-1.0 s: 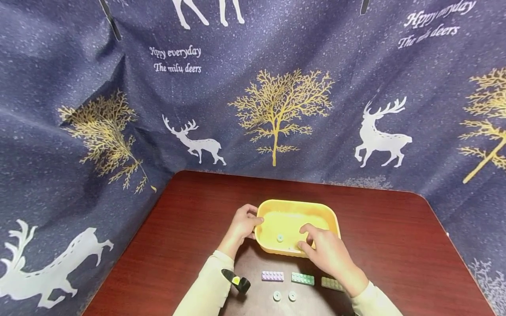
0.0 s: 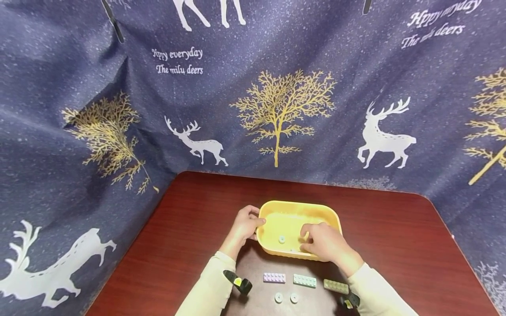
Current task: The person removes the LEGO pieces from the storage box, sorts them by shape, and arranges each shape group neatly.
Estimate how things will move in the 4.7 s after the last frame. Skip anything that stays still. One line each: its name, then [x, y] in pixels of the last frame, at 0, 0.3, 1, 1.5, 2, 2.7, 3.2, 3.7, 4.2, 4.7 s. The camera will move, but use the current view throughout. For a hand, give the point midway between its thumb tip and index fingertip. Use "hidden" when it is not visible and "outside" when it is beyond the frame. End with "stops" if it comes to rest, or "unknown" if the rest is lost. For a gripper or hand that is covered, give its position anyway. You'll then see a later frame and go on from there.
round mint-green LEGO piece: hidden hidden hidden hidden [305, 236] [311, 237] [317, 246] [318, 264] [314, 279] [313, 290]
right hand: [302, 244] [301, 246] [302, 250] [302, 246] [302, 238] [306, 241] [311, 251] [313, 268] [310, 284] [308, 294]

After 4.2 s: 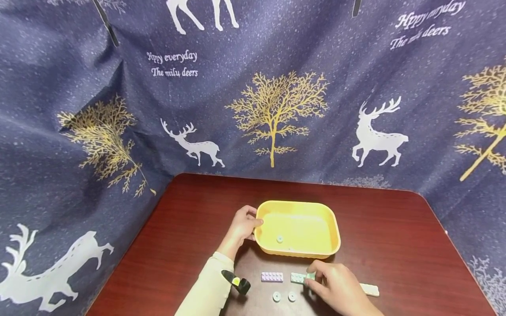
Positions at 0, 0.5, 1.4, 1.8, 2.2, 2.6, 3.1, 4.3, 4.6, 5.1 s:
round mint-green LEGO piece: [310, 276] [309, 287] [309, 297] stops
right hand: [306, 281] [305, 292] [303, 302] [303, 301] [302, 290] [299, 273] [289, 253] [280, 236] stops

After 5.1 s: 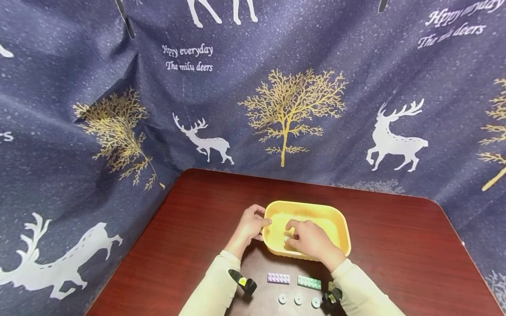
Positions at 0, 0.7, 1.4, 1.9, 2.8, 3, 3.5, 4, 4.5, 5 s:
round mint-green LEGO piece: [287, 238] [287, 239] [290, 234] [295, 231] [294, 234] [294, 234] [304, 229] [311, 231] [320, 235] [326, 245]
right hand: [286, 238] [285, 241] [291, 238] [294, 234] [292, 238] [292, 238] [300, 229] [308, 234] [316, 238] [322, 249]

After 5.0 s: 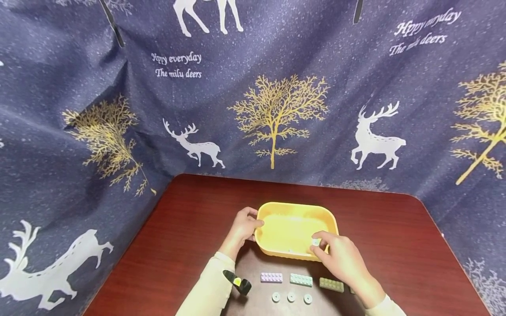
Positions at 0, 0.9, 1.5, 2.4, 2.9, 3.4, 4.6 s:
round mint-green LEGO piece: [315, 241] [325, 261] [327, 281] [326, 298] stops
right hand: [311, 245] [321, 266] [322, 285] [321, 303] [321, 307] [321, 307] [318, 280]

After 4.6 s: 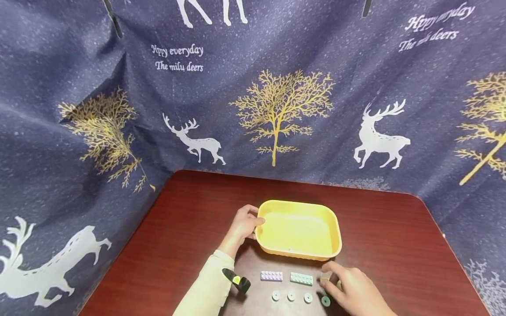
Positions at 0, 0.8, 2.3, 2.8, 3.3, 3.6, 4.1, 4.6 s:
round mint-green LEGO piece: [290, 249] [290, 249] [290, 249] hidden hidden hidden hidden [296, 231]
right hand: [320, 280] [314, 252] [296, 242] [291, 245] [287, 241] [289, 244] [293, 244] [295, 236]

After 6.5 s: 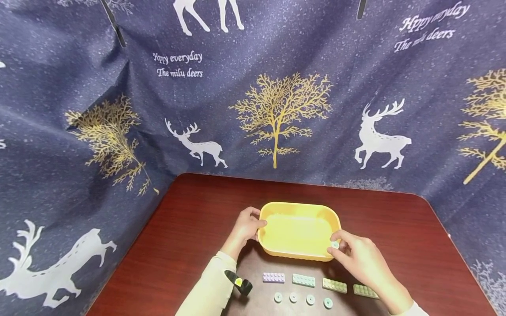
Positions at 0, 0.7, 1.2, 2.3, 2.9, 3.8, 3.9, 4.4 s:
round mint-green LEGO piece: [334, 244] [345, 269] [347, 290] [343, 306] stops
right hand: [330, 248] [340, 275] [342, 295] [340, 311] [341, 310] [339, 304] [339, 300] [336, 273]

